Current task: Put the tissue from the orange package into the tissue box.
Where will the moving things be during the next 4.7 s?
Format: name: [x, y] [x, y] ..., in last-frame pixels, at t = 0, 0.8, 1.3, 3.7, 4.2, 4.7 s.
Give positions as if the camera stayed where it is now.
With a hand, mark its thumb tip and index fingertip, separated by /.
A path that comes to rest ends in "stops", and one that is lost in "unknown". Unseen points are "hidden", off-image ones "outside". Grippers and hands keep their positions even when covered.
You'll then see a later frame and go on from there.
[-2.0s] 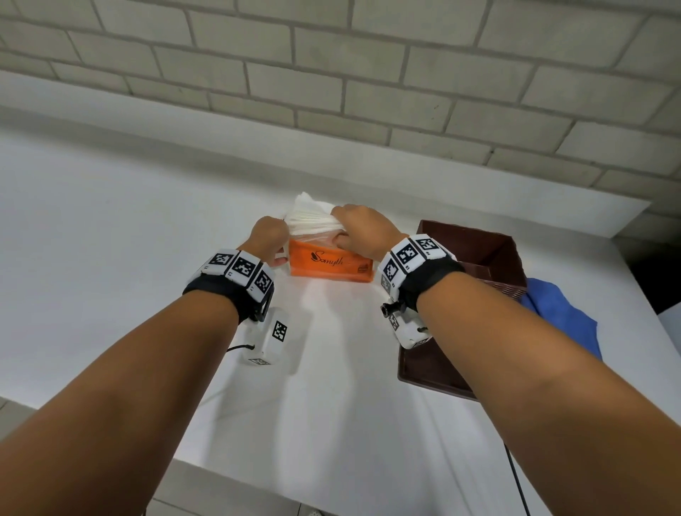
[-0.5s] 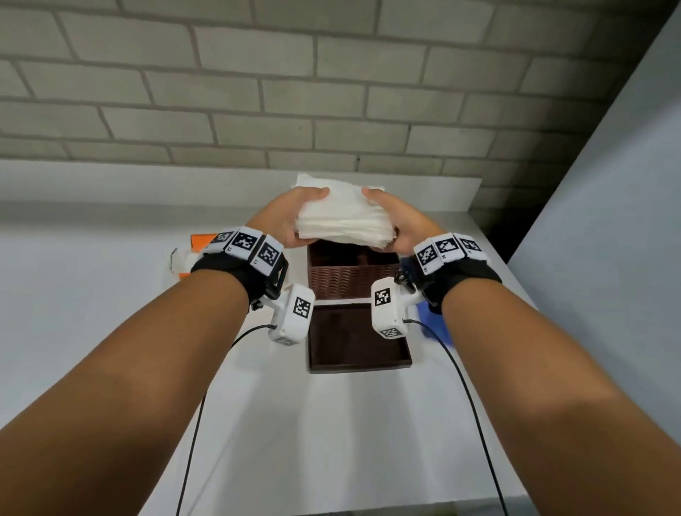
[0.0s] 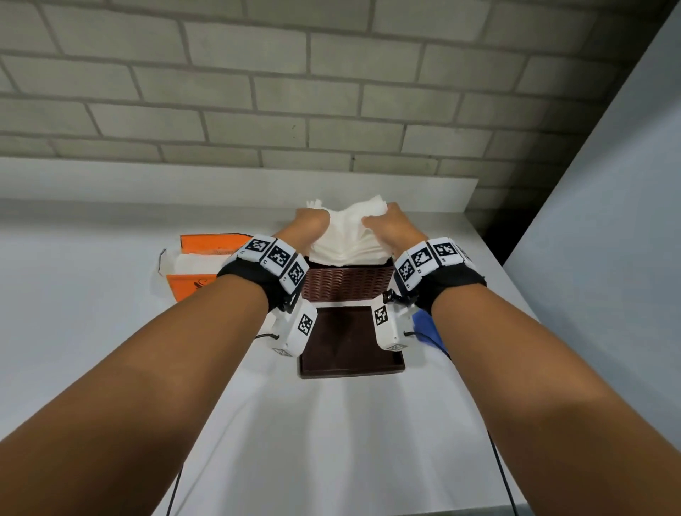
white tissue stack: [347, 234] [341, 247] [330, 254] [317, 256] stops
white tissue stack: [200, 264] [200, 264] [200, 264] hidden [141, 256] [164, 256]
orange tissue package: [204, 266] [204, 266] [204, 266] hidden [179, 266] [191, 268]
left hand: [325, 220]/[318, 222] [319, 231]/[310, 237] [302, 254]/[300, 258] unknown
right hand: [362, 219]/[382, 208] [357, 237]/[371, 230] [356, 250]/[358, 257] unknown

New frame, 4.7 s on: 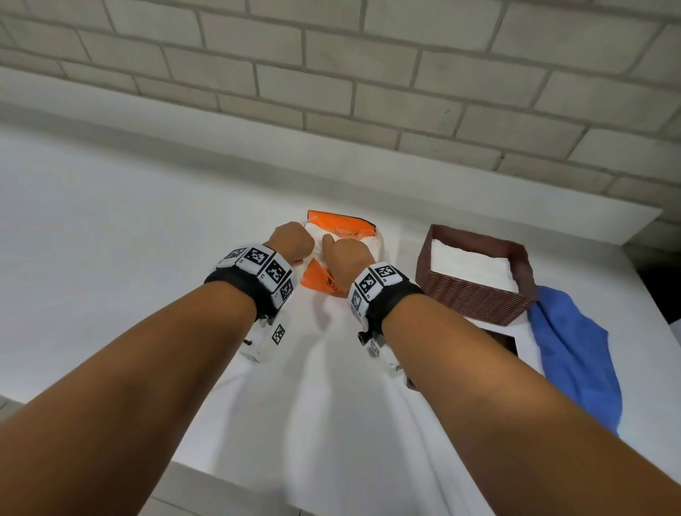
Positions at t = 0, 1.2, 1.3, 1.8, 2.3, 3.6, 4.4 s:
white tissue stack: [335, 239] [413, 158] [436, 172] [507, 206] [510, 214] [491, 231] [506, 188]
orange tissue package: [338, 250] [392, 256] stops
left hand: [300, 241]/[305, 243] [405, 96]/[453, 153] [448, 125]/[468, 160] [470, 220]/[496, 202] [479, 209]/[489, 208] [488, 211]/[481, 207] [488, 164]/[520, 181]
right hand: [331, 260]/[329, 244] [420, 199]/[427, 161] [434, 207]/[438, 166] [545, 197]/[508, 218] [578, 202]/[512, 212] [540, 224]/[528, 227] [566, 190]/[555, 189]

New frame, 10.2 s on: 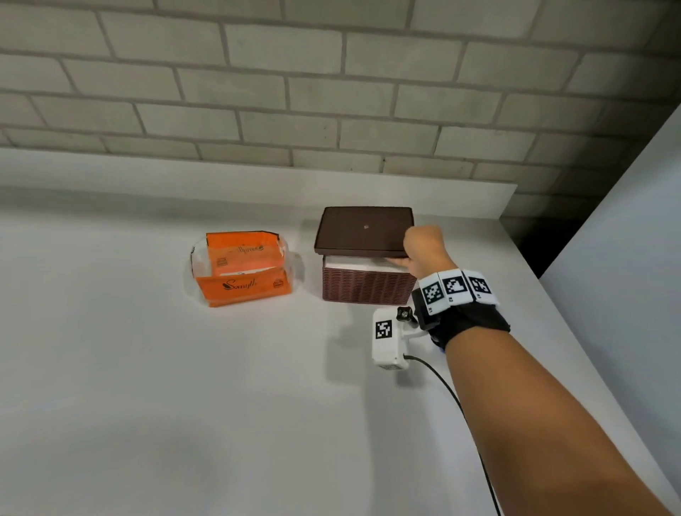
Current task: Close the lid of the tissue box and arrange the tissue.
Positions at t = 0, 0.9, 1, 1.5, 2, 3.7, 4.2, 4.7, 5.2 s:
flat dark brown lid: hidden [369, 240] [370, 240] [368, 244] [369, 246] [369, 250] [355, 264] hidden hidden
brown woven tissue box: [367, 277] [367, 277] [367, 277] [367, 277] [367, 277] [366, 276] [359, 245] [363, 263] [367, 284]

